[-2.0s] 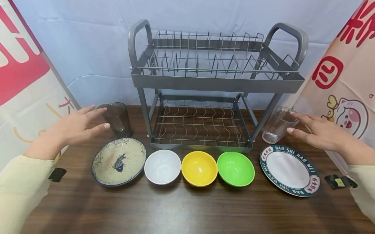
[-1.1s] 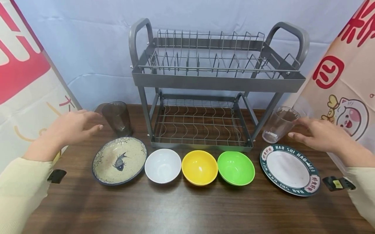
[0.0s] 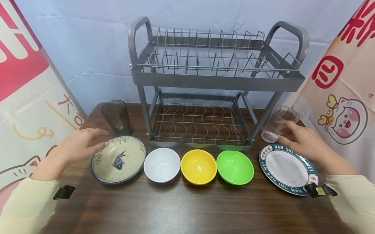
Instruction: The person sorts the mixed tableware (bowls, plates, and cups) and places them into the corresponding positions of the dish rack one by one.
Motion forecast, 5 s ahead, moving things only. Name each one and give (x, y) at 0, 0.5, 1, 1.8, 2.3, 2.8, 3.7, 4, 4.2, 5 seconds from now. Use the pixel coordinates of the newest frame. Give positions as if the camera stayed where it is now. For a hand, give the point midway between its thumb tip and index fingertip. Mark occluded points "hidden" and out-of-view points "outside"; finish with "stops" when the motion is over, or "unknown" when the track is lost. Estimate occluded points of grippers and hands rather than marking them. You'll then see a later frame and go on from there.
smoky gray translucent cup: (117, 118) (117, 118) (117, 118) (117, 118) (117, 118) (117, 118) (117, 118) (118, 118) (117, 117) (112, 113)
left hand: (112, 138) (113, 138) (113, 134) (111, 121) (111, 115) (112, 114) (120, 113) (119, 113) (119, 113) (116, 108)
right hand: (280, 132) (272, 130) (267, 130) (262, 128) stops

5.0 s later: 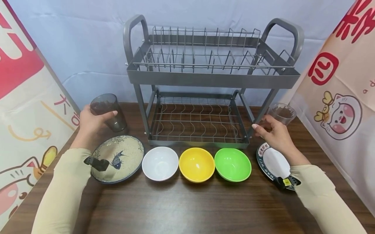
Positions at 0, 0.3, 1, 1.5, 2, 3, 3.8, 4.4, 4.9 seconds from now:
smoky gray translucent cup: (109, 112) (105, 110) (107, 112) (112, 118) (118, 122) (129, 127) (148, 128) (160, 129) (165, 127)
left hand: (113, 107) (105, 104) (107, 106) (116, 112) (122, 116) (131, 121) (150, 123) (161, 125) (167, 122)

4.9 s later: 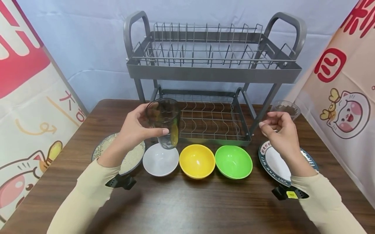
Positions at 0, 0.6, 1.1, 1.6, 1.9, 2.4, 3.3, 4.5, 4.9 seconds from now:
smoky gray translucent cup: (165, 123) (178, 124) (189, 128) (200, 129) (205, 129) (206, 130) (207, 134) (208, 144) (207, 143)
left hand: (167, 117) (180, 118) (190, 122) (201, 125) (205, 124) (207, 127) (193, 128) (198, 144) (197, 143)
right hand: (267, 120) (241, 127) (226, 140) (211, 144) (209, 143) (210, 145) (223, 144) stops

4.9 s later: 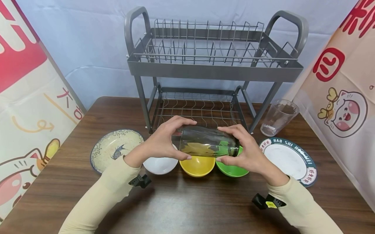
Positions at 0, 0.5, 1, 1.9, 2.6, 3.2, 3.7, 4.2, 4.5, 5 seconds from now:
smoky gray translucent cup: (208, 141) (206, 139) (207, 136) (211, 132) (214, 133) (214, 130) (214, 126) (213, 123) (212, 121) (209, 119)
left hand: (198, 140) (196, 139) (194, 138) (199, 136) (196, 138) (189, 134) (177, 122) (156, 107) (147, 98) (146, 93)
right hand: (223, 144) (224, 140) (232, 132) (230, 130) (231, 129) (232, 128) (228, 122) (226, 118) (225, 116) (221, 114)

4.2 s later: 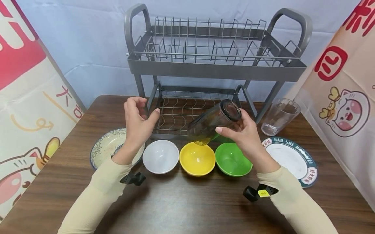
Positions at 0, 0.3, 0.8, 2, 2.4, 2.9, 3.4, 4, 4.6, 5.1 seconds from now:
smoky gray translucent cup: (214, 122) (213, 120) (210, 118) (202, 114) (199, 105) (195, 99) (188, 95) (181, 93) (177, 93) (175, 93)
left hand: (156, 106) (147, 97) (146, 92) (149, 97) stops
right hand: (227, 118) (226, 116) (222, 113) (215, 107) (211, 99) (204, 93) (194, 89) (187, 86) (184, 85) (180, 85)

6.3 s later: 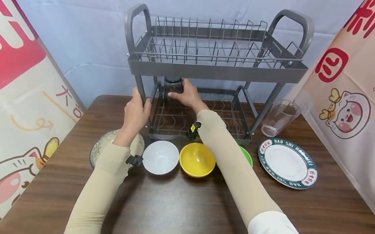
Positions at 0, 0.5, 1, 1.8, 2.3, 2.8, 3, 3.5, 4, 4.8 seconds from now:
right hand: (180, 85) (182, 86) (186, 95) (189, 110) (193, 117) (200, 124) (204, 127) (213, 132) (221, 136) (244, 138)

